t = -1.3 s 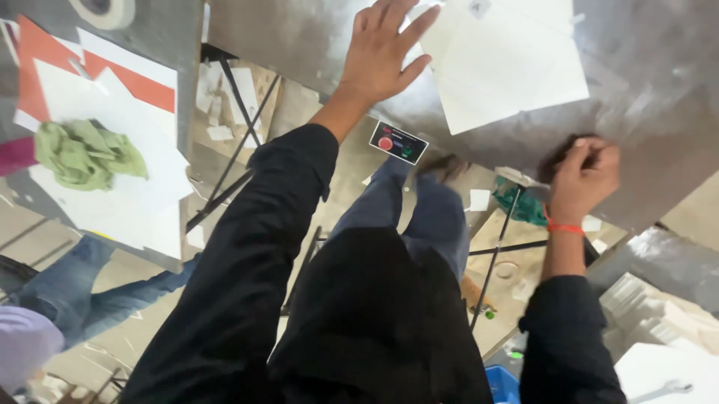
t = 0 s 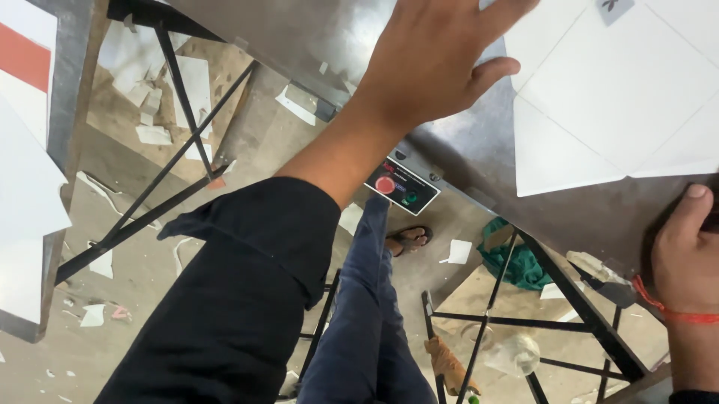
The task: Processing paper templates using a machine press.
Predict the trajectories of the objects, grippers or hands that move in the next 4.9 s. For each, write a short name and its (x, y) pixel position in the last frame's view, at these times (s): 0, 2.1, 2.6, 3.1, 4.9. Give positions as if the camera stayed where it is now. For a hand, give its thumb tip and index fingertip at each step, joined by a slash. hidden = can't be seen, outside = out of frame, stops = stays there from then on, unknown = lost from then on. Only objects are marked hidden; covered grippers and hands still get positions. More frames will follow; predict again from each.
left hand: (517, 64)/outside (514, 86)/(499, 35) unknown
right hand: (688, 199)/(662, 204) outside outside (718, 206)/(709, 213) (650, 287)/(625, 299)

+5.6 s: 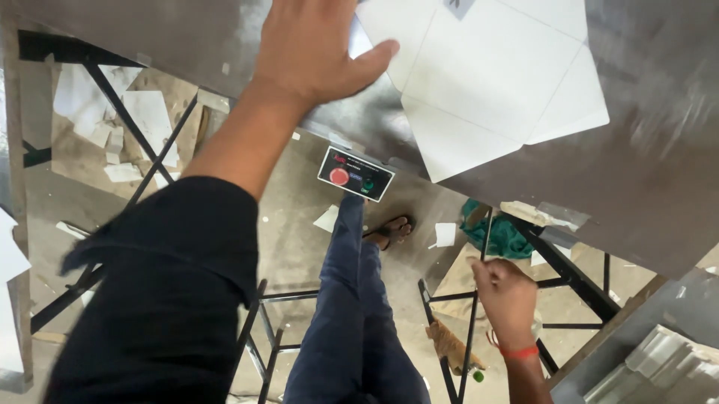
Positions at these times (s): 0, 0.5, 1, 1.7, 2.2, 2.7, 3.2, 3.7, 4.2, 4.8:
white envelope template with grey stamp: (494, 65) (494, 65) (494, 65) (494, 65) (494, 65) (500, 53) (492, 50) (497, 47) (509, 53) (518, 25)
right hand: (473, 262)/(482, 270) (626, 160)/(635, 146) (621, 150)/(635, 132) (616, 148)/(649, 121) (592, 123)/(642, 110) (557, 135)/(622, 114) (542, 132)/(619, 106) (565, 115)/(620, 99) (602, 89)/(624, 86) (633, 75)/(644, 69)

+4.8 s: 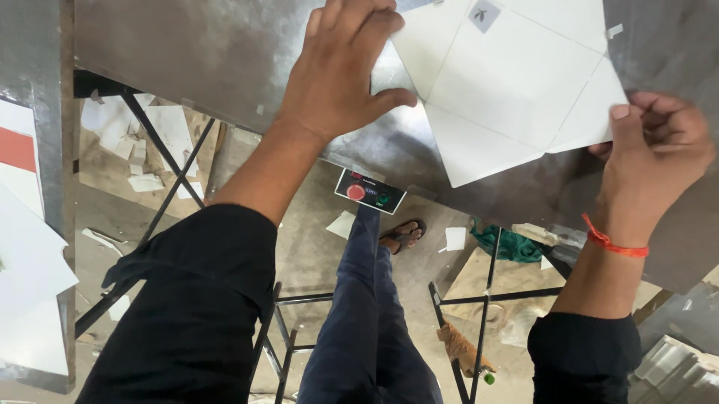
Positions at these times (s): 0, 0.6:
left hand: (411, 103)/(397, 26) (409, 84)/(397, 23)

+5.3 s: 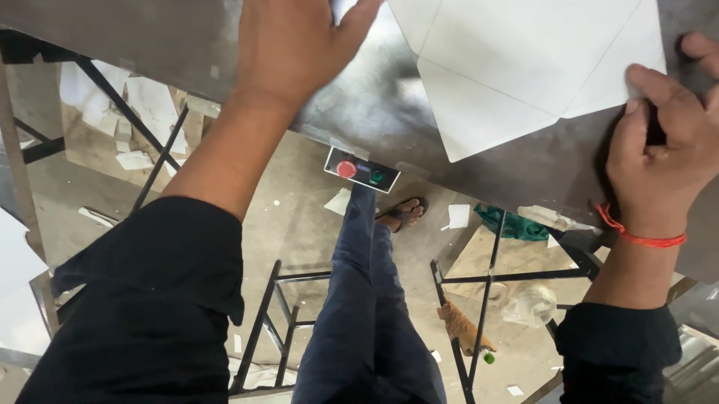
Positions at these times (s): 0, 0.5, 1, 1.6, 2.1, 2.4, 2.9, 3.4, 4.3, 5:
white envelope template with grey stamp: (534, 28) (523, 15) (523, 15) (523, 15) (523, 15) outside (466, 102) (406, 32) (482, 16) (482, 16)
right hand: (647, 126)/(638, 98) (654, 109)/(650, 88) (651, 102)/(660, 81) (643, 78)/(667, 56) (660, 45)/(687, 23) (654, 41)/(702, 14) (572, 155)/(626, 142) (587, 368)/(583, 357) outside outside

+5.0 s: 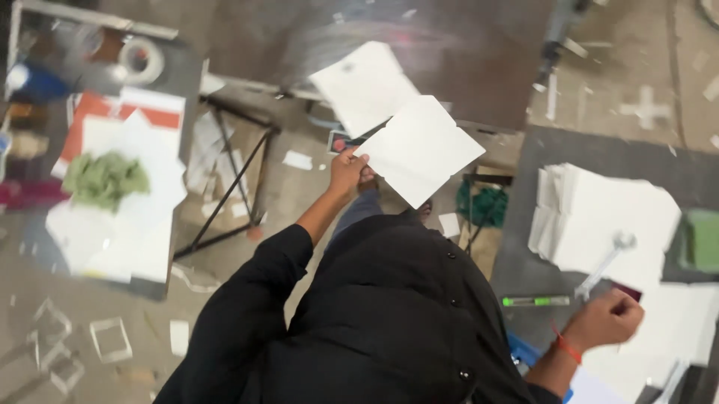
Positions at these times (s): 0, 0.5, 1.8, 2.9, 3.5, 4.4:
white envelope template with grey stamp: (364, 88) (364, 88) (360, 108) hidden hidden (389, 157)
plain white envelope template: (420, 149) (377, 140) (362, 105) (362, 105) (358, 102) (370, 66)
left hand: (368, 156)/(370, 149) (342, 152)/(344, 144) (354, 151)/(359, 152) (356, 152)/(358, 156) (347, 146)/(357, 154) (357, 165)/(360, 172)
right hand: (609, 290)/(605, 292) (417, 171)/(416, 179) (395, 147)/(397, 148) (395, 147)/(395, 155) (394, 144)/(394, 150) (407, 104)/(406, 111)

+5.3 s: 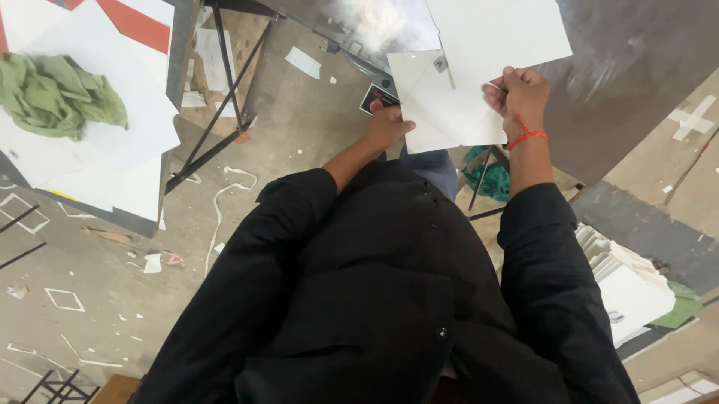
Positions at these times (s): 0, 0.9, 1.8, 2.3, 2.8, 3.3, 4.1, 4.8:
white envelope template with grey stamp: (440, 107) (431, 108) (434, 106) (435, 105) (435, 107) (435, 107) (366, 102) hidden
plain white envelope template: (498, 22) (494, 18) (502, 19) (506, 18) (502, 18) (502, 18) (502, 18) (488, 9)
left hand: (413, 124)/(413, 121) (391, 123)/(391, 126) (395, 120)/(395, 121) (394, 121)/(395, 121) (394, 120)/(394, 120) (394, 120)/(394, 121) (324, 116)/(324, 106) unknown
right hand: (509, 67)/(504, 76) (505, 68)/(503, 77) (508, 72)/(502, 74) (511, 72)/(510, 73) (514, 71)/(507, 73) (513, 70)/(508, 73) (513, 58)/(509, 71) (465, 77)/(483, 48)

